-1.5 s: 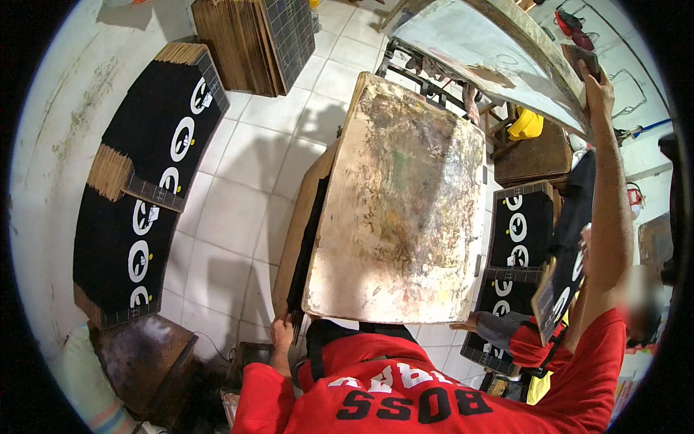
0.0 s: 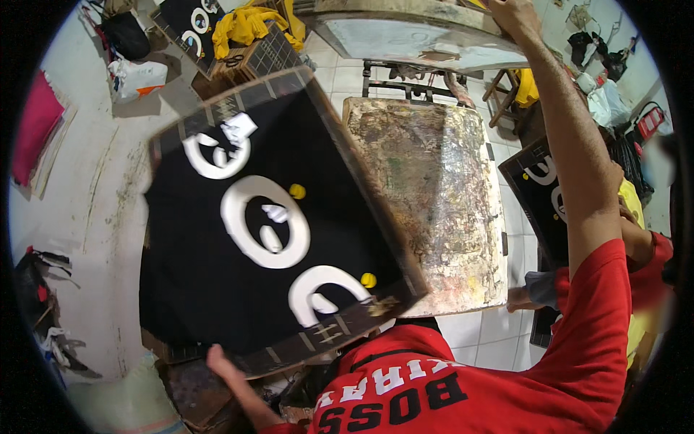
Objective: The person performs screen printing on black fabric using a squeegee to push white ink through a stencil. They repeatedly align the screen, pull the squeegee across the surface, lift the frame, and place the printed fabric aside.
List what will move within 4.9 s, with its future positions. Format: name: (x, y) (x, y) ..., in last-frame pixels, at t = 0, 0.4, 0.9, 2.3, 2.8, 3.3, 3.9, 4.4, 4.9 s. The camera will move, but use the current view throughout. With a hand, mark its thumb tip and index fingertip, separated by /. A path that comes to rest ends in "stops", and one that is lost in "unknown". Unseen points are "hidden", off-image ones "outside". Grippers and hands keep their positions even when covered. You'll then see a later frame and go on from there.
small wooden squeegee: hidden (503, 17) hidden hidden hidden hidden hidden hidden (477, 11)
wood-framed printing screen: (418, 36) (418, 43) (416, 41) (429, 47) (435, 35) (429, 37) (423, 39) (413, 37) (424, 51)
board with printed black fabric: (276, 222) (387, 224) (416, 219) (404, 220) (397, 224) (400, 219) (407, 216) (409, 218) (411, 212)
left hand: (211, 346)/(212, 344) (313, 297)/(301, 299) (349, 299)/(327, 291) (333, 270)/(311, 263) (506, 268)/(499, 240) (473, 280)/(470, 275) (328, 286)/(306, 282) (334, 286)/(314, 284) (338, 259)/(312, 248)
right hand: outside (491, 9)/(496, 2) outside outside outside unknown

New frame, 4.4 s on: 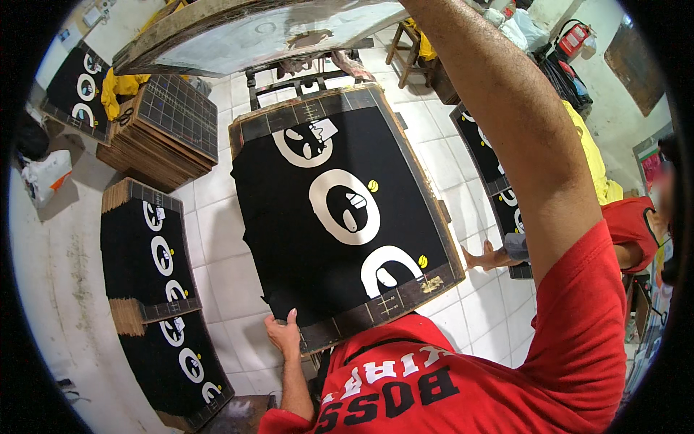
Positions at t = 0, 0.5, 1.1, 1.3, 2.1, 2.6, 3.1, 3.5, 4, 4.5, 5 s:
small wooden squeegee: hidden outside (338, 148) (322, 129) (318, 115) (332, 161) (330, 149) (318, 125) (353, 182) outside outside
wood-framed printing screen: (271, 35) (285, 46) (308, 166) (308, 169) (308, 172) (304, 167) (301, 167) (303, 168) (305, 155) (289, 69) (289, 20)
left hand: (293, 310)/(274, 315) (283, 286)/(255, 285) (286, 257)/(276, 261) (321, 259)/(293, 242) (326, 266)/(299, 247) (321, 259)/(301, 245) (319, 254)/(300, 244) (317, 256)/(297, 246) (313, 244)/(287, 231) (219, 252)/(209, 256) (315, 339)/(314, 342)
right hand: outside outside (350, 152)/(345, 143) (331, 128)/(327, 123) (324, 118)/(323, 111) (345, 157)/(337, 153) (338, 151)/(335, 142) (325, 129)/(322, 122) (368, 196)/(354, 169) (350, 1)/outside outside

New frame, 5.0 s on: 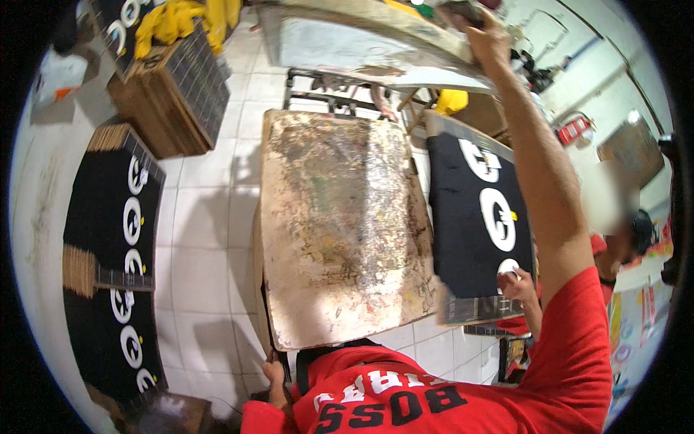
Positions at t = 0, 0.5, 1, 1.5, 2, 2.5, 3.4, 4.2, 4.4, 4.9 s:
small wooden squeegee: (460, 15) (467, 14) (454, 4) (452, 6) hidden hidden (452, 28) (369, 161) (361, 157) (341, 151)
wood-framed printing screen: (374, 46) (385, 51) (375, 42) (368, 37) (369, 46) (369, 43) (388, 68) (324, 182) stops
board with printed black fabric: (262, 271) (264, 279) (149, 292) (166, 257) (321, 235) (334, 234) stops
left hand: (274, 352)/(272, 355) (266, 351)/(261, 347) (103, 388)/(102, 385) (165, 406)/(169, 402) (260, 324)/(239, 320) (279, 326)/(256, 318) (277, 283)/(245, 275) (312, 274)/(288, 249) (311, 278)/(289, 251) (309, 281)/(290, 254)
right hand: (460, 21)/(472, 12) (461, 16)/(471, 7) (454, 5)/outside (445, 7)/outside (452, 13)/(462, 8) (451, 3)/outside (451, 37)/(460, 26) (370, 160)/(375, 164) (363, 156)/(368, 160) (348, 157)/(345, 149)

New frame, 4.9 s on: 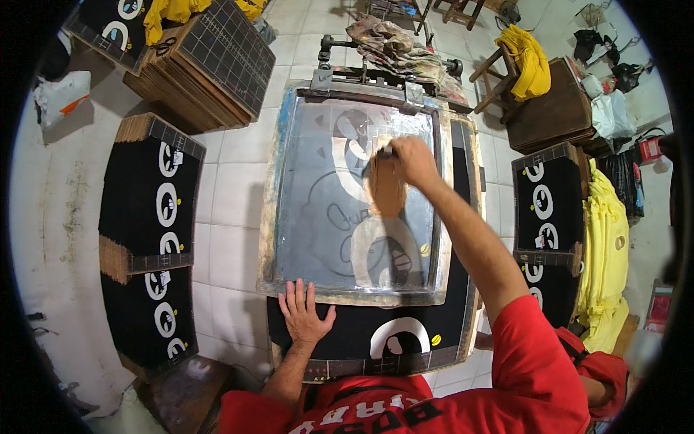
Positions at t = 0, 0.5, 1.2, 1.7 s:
small wooden squeegee: (387, 153) (393, 138) (391, 170) (395, 187)
right hand: (397, 162)/(393, 151) (397, 146)/(398, 137) (398, 174)/(400, 164) (405, 194)/(402, 181)

